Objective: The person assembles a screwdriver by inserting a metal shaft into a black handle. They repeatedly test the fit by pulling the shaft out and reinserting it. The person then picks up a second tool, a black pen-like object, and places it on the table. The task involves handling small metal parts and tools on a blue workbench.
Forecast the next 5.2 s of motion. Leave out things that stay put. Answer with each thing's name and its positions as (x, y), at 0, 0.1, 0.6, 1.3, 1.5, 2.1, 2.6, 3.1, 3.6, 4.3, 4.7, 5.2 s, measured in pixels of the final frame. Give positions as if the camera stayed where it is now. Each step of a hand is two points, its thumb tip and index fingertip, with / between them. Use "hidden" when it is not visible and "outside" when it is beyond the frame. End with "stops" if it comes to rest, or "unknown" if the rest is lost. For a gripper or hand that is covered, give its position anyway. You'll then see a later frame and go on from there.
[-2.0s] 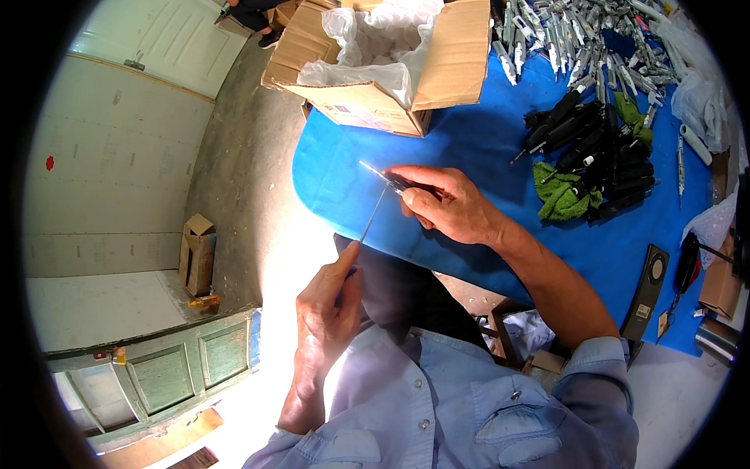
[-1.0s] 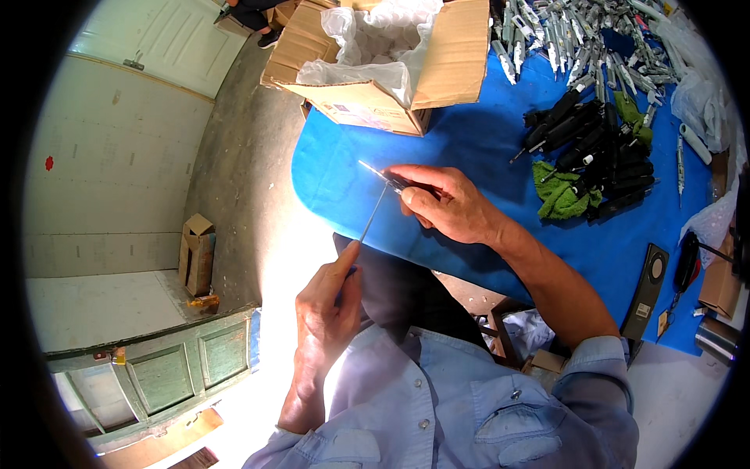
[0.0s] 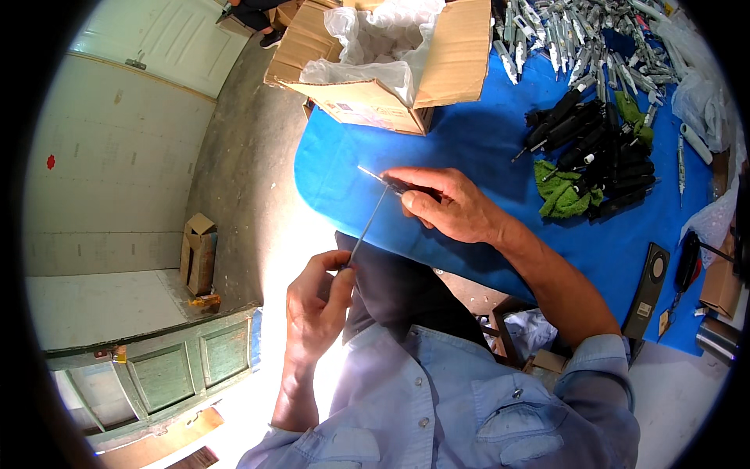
blue-handled screwdriver: (348, 264) (346, 266) (354, 264) (356, 262) (352, 258) (362, 194) (352, 192) (264, 40) (321, 198) (370, 168) (385, 143) (385, 143)
black pen-like device body: (422, 192) (422, 192) (423, 192) (424, 192) (425, 189) (427, 194) (423, 192) (419, 192) (429, 205) (433, 195) (430, 195) (405, 279)
small motor with metal shaft: (389, 182) (389, 182) (390, 182) (391, 181) (392, 179) (394, 181) (392, 184) (395, 184) (395, 173) (404, 166) (402, 167) (371, 253)
left hand: (351, 274)/(348, 264) (351, 271)/(341, 255) (349, 265)/(354, 260) (343, 256)/(365, 256) (349, 255)/(363, 252) (391, 189)/(386, 188) (375, 186)/(377, 190) (300, 22)/(286, 26) (335, 199)/(323, 189) (379, 202)/(368, 184) (373, 183)/(378, 179) (345, 217)/(361, 251)
right hand: (408, 200)/(387, 179) (408, 200)/(387, 179) (406, 199)/(386, 177) (406, 197)/(388, 177) (407, 194)/(390, 177) (408, 197)/(388, 179) (410, 199)/(389, 184) (409, 201)/(389, 185) (409, 186)/(391, 186) (416, 190)/(393, 171) (420, 193)/(400, 181) (392, 289)/(382, 286)

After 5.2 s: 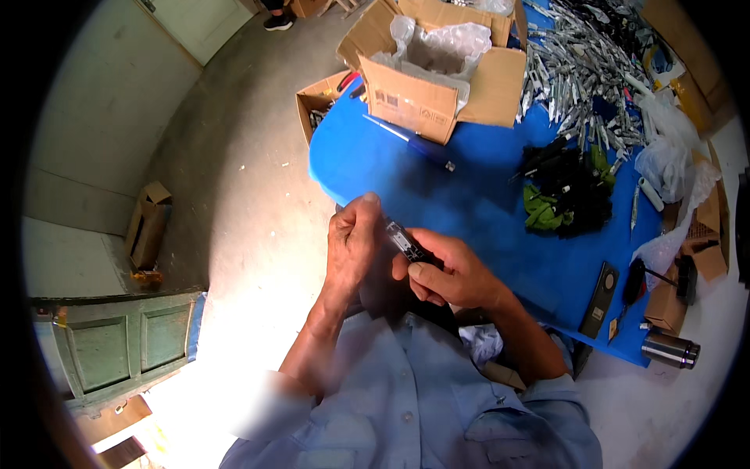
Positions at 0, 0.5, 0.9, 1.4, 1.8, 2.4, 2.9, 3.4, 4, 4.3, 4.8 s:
black pen-like device body: (422, 258) (403, 286) (393, 291) (404, 274) (397, 282) (407, 270) (402, 281) (384, 290) (352, 266) (284, 250) (290, 157)
small motor with metal shaft: (393, 231) (384, 259) (375, 265) (390, 247) (388, 251) (399, 272) (366, 258) (365, 290) (365, 272) (365, 264) (377, 276)
left hand: (372, 195)/(378, 229) (367, 220)/(377, 248) (357, 230)/(371, 257) (391, 276)/(385, 274) (386, 276)/(383, 282) (399, 297)/(391, 300) (369, 283)/(363, 287) (362, 301)/(363, 311) (356, 298)/(354, 294) (287, 275)/(296, 284) (284, 168)/(292, 177)
right hand: (413, 264)/(400, 262) (398, 294)/(380, 274) (386, 292)/(375, 274) (394, 278)/(396, 249) (400, 275)/(389, 252) (417, 254)/(398, 237) (412, 259)/(382, 253) (389, 273)/(363, 274) (358, 250)/(344, 233) (371, 257)/(365, 248) (377, 271)/(369, 266)

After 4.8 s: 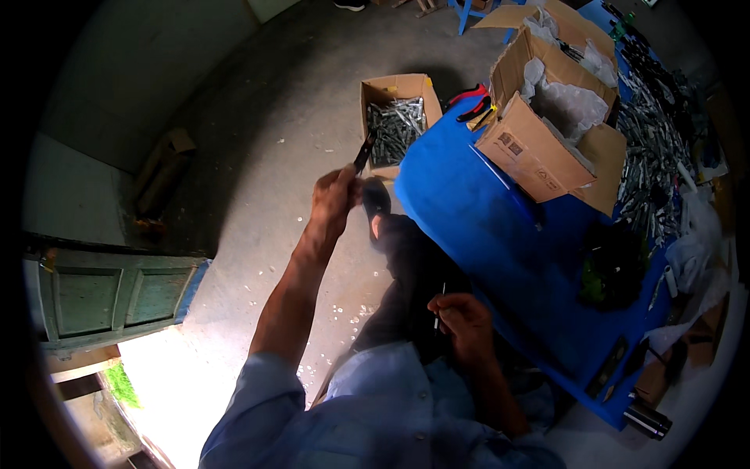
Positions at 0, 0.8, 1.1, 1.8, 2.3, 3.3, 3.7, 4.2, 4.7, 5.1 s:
black pen-like device body: (362, 158) (350, 220) (351, 239) (377, 246) (410, 234) (430, 238) (434, 238) (439, 231) stops
small motor with metal shaft: (438, 314) (446, 305) (489, 296) (536, 306) (605, 259) (579, 38) (562, 47) (565, 49) (560, 50) hidden
left hand: (353, 168)/(359, 181) (342, 250)/(350, 257) (341, 268)/(349, 275) (364, 277)/(368, 286) (394, 262)/(398, 272) (419, 261)/(420, 269) (425, 257)/(425, 278) (427, 252)/(427, 270) (428, 257)/(426, 274) (426, 269)/(427, 278)
right hand: (440, 310)/(432, 303) (451, 302)/(453, 286) (502, 298)/(504, 285) (556, 307)/(554, 299) (611, 280)/(612, 273) (589, 45)/(589, 43) (573, 57)/(569, 53) (575, 59)/(570, 53) (576, 63)/(571, 60) (624, 75)/(616, 72)

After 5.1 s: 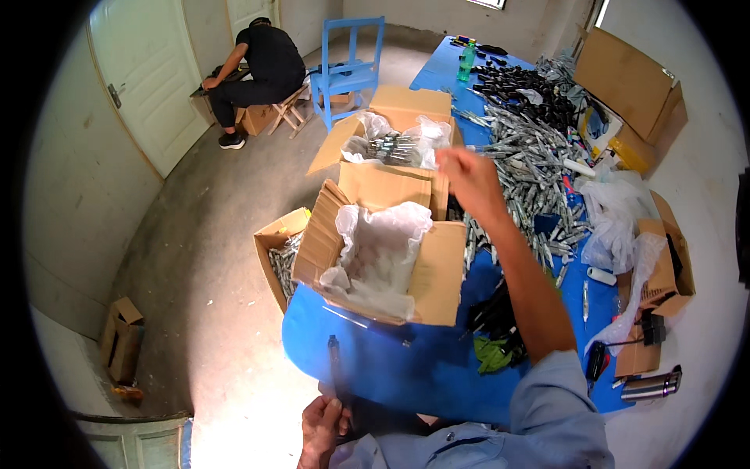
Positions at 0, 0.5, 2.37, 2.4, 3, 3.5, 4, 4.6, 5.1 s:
black pen-like device body: (337, 373) (405, 387) hidden hidden hidden hidden hidden hidden hidden
black pen-like device body: (537, 351) (537, 351) (537, 351) (537, 351) (537, 351) (530, 351) (532, 373) (435, 416) (415, 431)
black plastic cover piece: hidden hidden hidden hidden hidden hidden hidden (429, 396) (405, 415)
left hand: (336, 401)/(341, 406) (391, 415)/(392, 418) (384, 372)/(383, 372) (385, 373)/(383, 372) (383, 370)/(381, 369) (376, 369)/(375, 372) (379, 370)/(378, 372) (430, 424)/(411, 383) (411, 433)/(398, 400)
right hand: (443, 160)/(438, 158) (413, 415)/(407, 412) outside outside (470, 434)/(467, 423) (522, 348)/(541, 347) (529, 380)/(538, 364) (440, 428)/(441, 400) (428, 440)/(420, 415)

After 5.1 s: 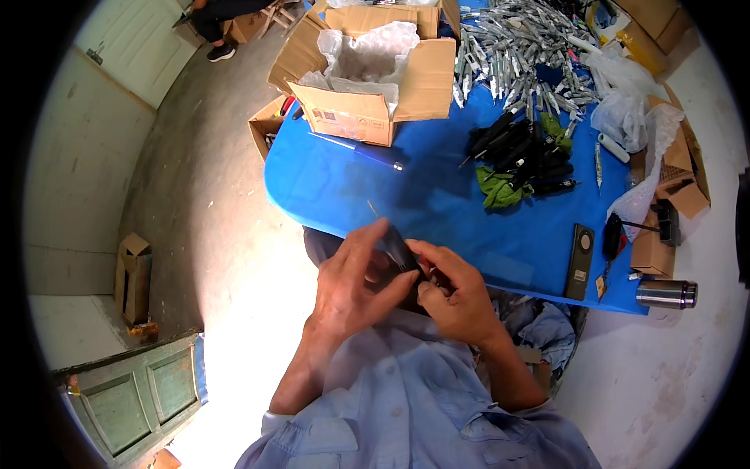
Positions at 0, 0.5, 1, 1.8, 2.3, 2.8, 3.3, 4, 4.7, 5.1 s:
black pen-like device body: (407, 265) (410, 304) (393, 295) (415, 271) (421, 270) (430, 266) (453, 260) (723, 194) (521, 199) (457, 185)
black plastic cover piece: (395, 244) (374, 257) (340, 243) (354, 254) (377, 262) (400, 270) (406, 265) (718, 141) hidden hidden
left hand: (405, 275)/(385, 220) (382, 270)/(373, 239) (348, 246)/(351, 239) (357, 263)/(364, 245) (366, 259)/(392, 260) (382, 270)/(392, 268) (383, 274)/(384, 263) (374, 270)/(374, 267) (376, 276)/(374, 270) (372, 197)/(362, 184)
right hand: (426, 283)/(413, 243) (409, 292)/(385, 258) (400, 305)/(383, 259) (416, 280)/(409, 239) (399, 279)/(401, 255) (405, 277)/(405, 258) (420, 272)/(421, 256) (725, 177)/(720, 185) (499, 200)/(495, 188) (425, 198)/(428, 179)

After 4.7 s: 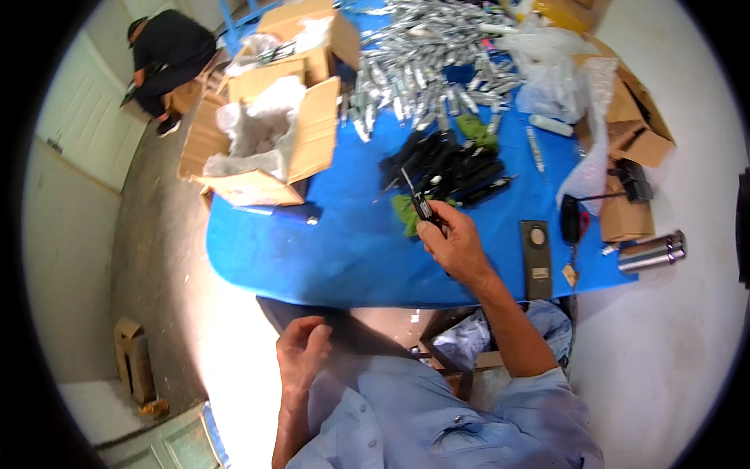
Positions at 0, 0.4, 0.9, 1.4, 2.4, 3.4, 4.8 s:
blue-handled screwdriver: (275, 212) (275, 212) (266, 234) (285, 314) (326, 317) stops
black pen-like device body: (431, 223) (357, 235) (350, 242) (352, 241) (361, 248) (361, 248) (354, 246)
left hand: (322, 327)/(321, 321) (297, 255)/(287, 244) (300, 242)/(284, 245) (289, 343)/(278, 319) (328, 337)/(318, 314) (324, 333)/(318, 310) (323, 330)/(321, 303)
right hand: (418, 226)/(414, 214) (344, 244)/(344, 224) (341, 251)/(338, 232) (345, 249)/(332, 234) (349, 231)/(322, 226) stops

